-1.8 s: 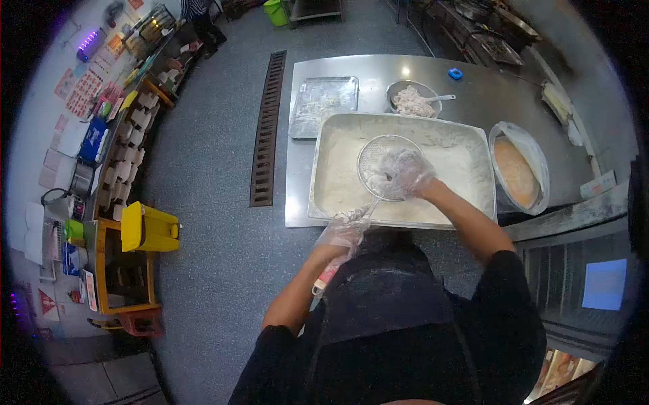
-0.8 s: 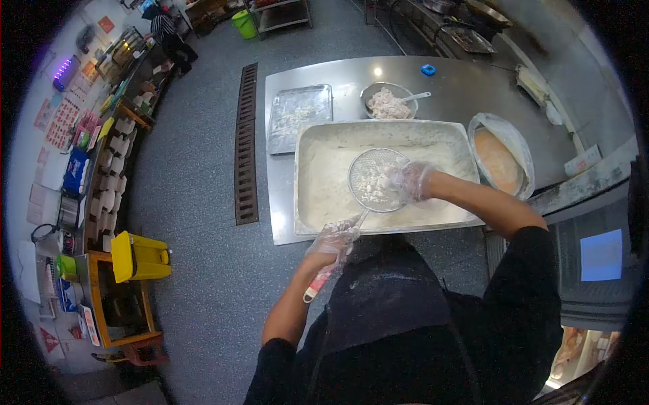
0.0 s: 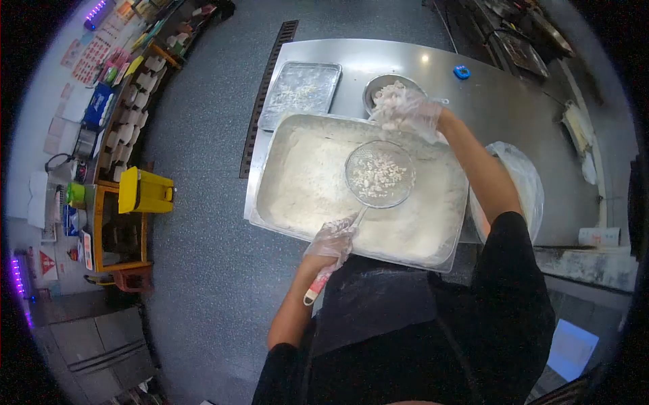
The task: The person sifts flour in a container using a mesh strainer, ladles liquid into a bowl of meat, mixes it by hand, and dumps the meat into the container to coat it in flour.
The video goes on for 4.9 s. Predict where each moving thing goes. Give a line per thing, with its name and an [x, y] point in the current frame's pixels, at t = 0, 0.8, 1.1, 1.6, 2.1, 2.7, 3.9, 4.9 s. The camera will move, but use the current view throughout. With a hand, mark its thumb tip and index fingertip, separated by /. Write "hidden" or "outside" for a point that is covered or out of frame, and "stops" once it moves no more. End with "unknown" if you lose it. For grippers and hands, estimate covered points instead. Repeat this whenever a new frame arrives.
mesh strainer with pink handle: [379, 175] [284, 162] [282, 158] [287, 165] [303, 182] [352, 207] [367, 181] [380, 179]
left hand: [355, 234]/[357, 219] [277, 231]/[269, 216] [266, 223]/[259, 203] [264, 226]/[262, 205] [255, 211]/[264, 197] [306, 229]/[311, 223] [316, 205]/[324, 200] [318, 205]/[327, 200]
right hand: [392, 112]/[385, 106] [338, 172]/[334, 155] [289, 205]/[295, 178] [347, 228]/[347, 223] [420, 213]/[420, 210] [378, 215]/[377, 213] [429, 187]/[427, 176] [438, 204]/[431, 188]

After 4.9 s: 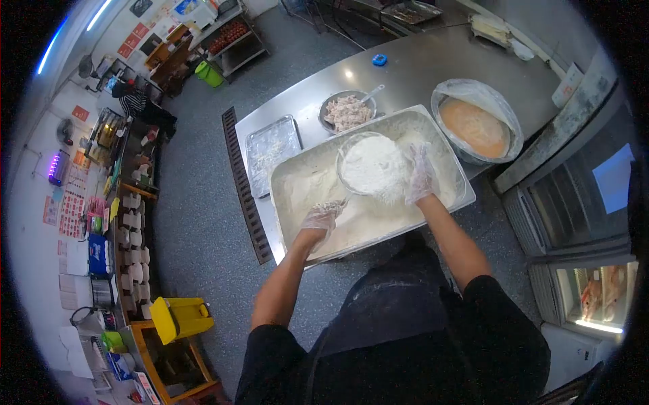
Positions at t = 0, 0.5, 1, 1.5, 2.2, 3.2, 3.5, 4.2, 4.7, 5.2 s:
mesh strainer with pink handle: [369, 165] [360, 178] [340, 184] [355, 192] [496, 147] [432, 203] [360, 221] [312, 253] [322, 265] [359, 345]
left hand: [335, 217]/[340, 209] [331, 220]/[338, 210] [323, 222]/[329, 213] [345, 235]/[344, 227] [435, 220]/[422, 209] [403, 233]/[400, 238] [378, 248]/[372, 236] [368, 258]/[370, 255] [373, 265]/[377, 256] [413, 343]/[404, 335]

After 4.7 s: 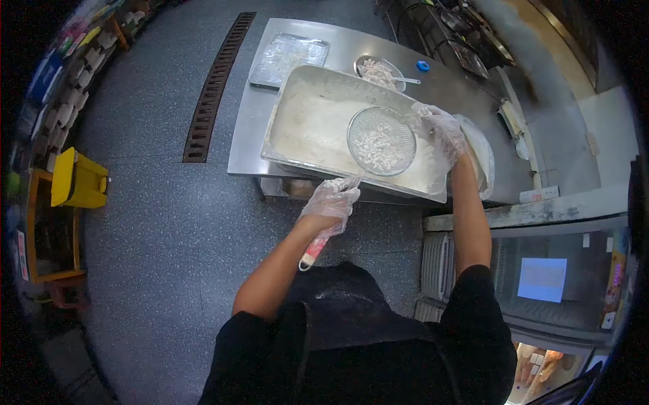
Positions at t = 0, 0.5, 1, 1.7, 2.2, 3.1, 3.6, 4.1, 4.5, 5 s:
mesh strainer with pink handle: [381, 143] [336, 245] [326, 191] [99, 132] stops
left hand: [358, 195]/[360, 190] [340, 303]/[329, 290] [335, 232]/[334, 226] [219, 325]/[227, 327] [187, 269]/[189, 270] [150, 73]/[153, 75] outside [244, 4]/[248, 8] [343, 54]/[341, 58] [360, 64]/[367, 65]
right hand: [423, 114]/[419, 112] [418, 141]/[413, 140] [419, 153]/[416, 146] [427, 129]/[422, 129] [436, 56]/[427, 64] [347, 36]/[359, 61] outside outside [214, 49]/[214, 76] [310, 166]/[328, 203]

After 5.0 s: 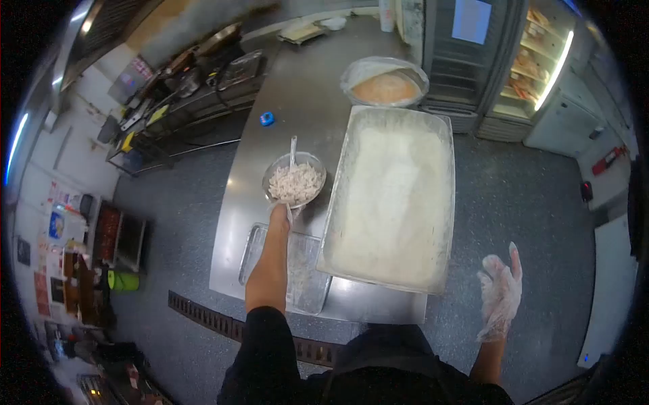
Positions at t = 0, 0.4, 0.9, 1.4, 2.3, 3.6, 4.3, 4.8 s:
round steel bowl: [294, 180] [256, 239] [441, 326] [441, 298] [415, 271] [402, 262] [407, 248] [412, 244]
metal ladle: [293, 152] [241, 185] [415, 252] [418, 248] [424, 242] [421, 177] [422, 154] [431, 162]
pile of meat pieces: [294, 183] [259, 243] [439, 325] [438, 299] [415, 274] [402, 261] [406, 248] [413, 244]
left hand: [292, 199]/[289, 191] [265, 274]/[257, 259] [426, 355]/[422, 349] [441, 326]/[434, 320] [429, 293]/[427, 293] [418, 279]/[414, 277] [427, 264]/[422, 262] [444, 251]/[431, 252]
right hand: [496, 270]/[506, 252] [529, 267]/[521, 247] [451, 266]/[437, 245] [491, 278]/[486, 270] [495, 248]/[494, 241] [444, 168]/[442, 166] [461, 130]/[449, 127] [502, 148]/[489, 143]

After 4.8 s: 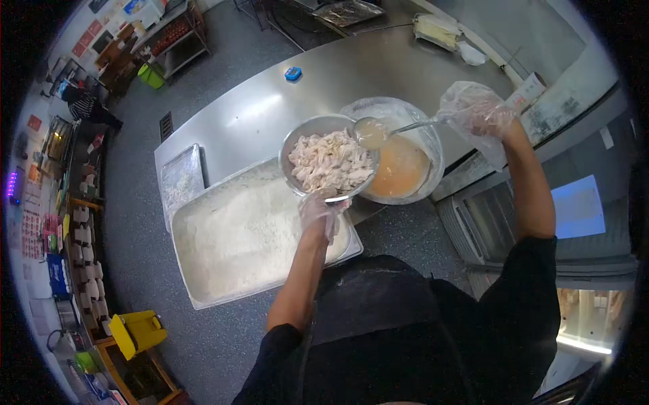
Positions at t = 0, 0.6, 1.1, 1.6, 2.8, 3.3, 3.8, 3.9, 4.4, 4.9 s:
metal ladle: [404, 129] [421, 119] [410, 166] [415, 153] [373, 69] [427, 158] [418, 150] [424, 139] [388, 108] [387, 93]
left hand: [343, 198]/[335, 191] [331, 187]/[332, 187] [328, 188]/[330, 188] [327, 188]/[331, 188] [329, 187]/[334, 186] stops
right hand: [460, 128]/[451, 115] [469, 121]/[473, 120] [434, 156]/[434, 155] [455, 144]/[450, 139] [448, 75]/[437, 60] [450, 145]/[448, 143] [457, 134]/[451, 130] [465, 124]/[459, 120] [442, 87]/[433, 83] [465, 103]/[448, 83]

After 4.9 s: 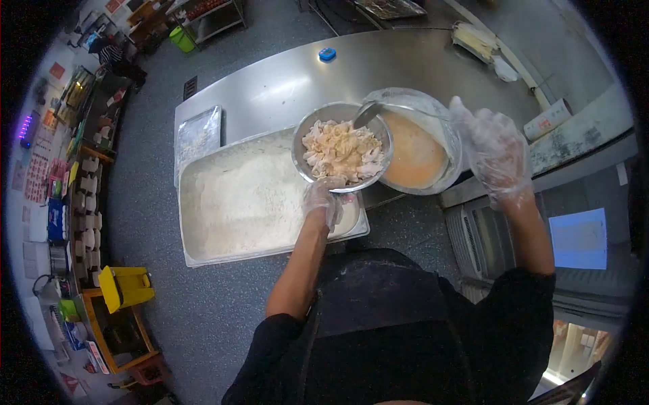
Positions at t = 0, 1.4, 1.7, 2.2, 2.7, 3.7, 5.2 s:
round steel bowl: [342, 147] [254, 183] [245, 189] [218, 187] [224, 190] [207, 180] [238, 108]
metal ladle: [402, 107] [418, 179] stops
pile of meat pieces: [343, 152] [251, 187] [243, 190] [228, 191] [235, 186] [233, 198] [247, 195]
left hand: [336, 179]/[339, 180] [250, 218]/[254, 217] [241, 228]/[240, 219] [219, 219]/[220, 216] [224, 216]/[227, 215] [200, 207]/[199, 185] [223, 122]/[226, 122]
right hand: [475, 137]/[463, 114] [246, 181]/[238, 163] [224, 195]/[220, 169] [219, 207]/[212, 195] [236, 187]/[233, 170] [238, 203]/[234, 197] [316, 145]/[311, 145]

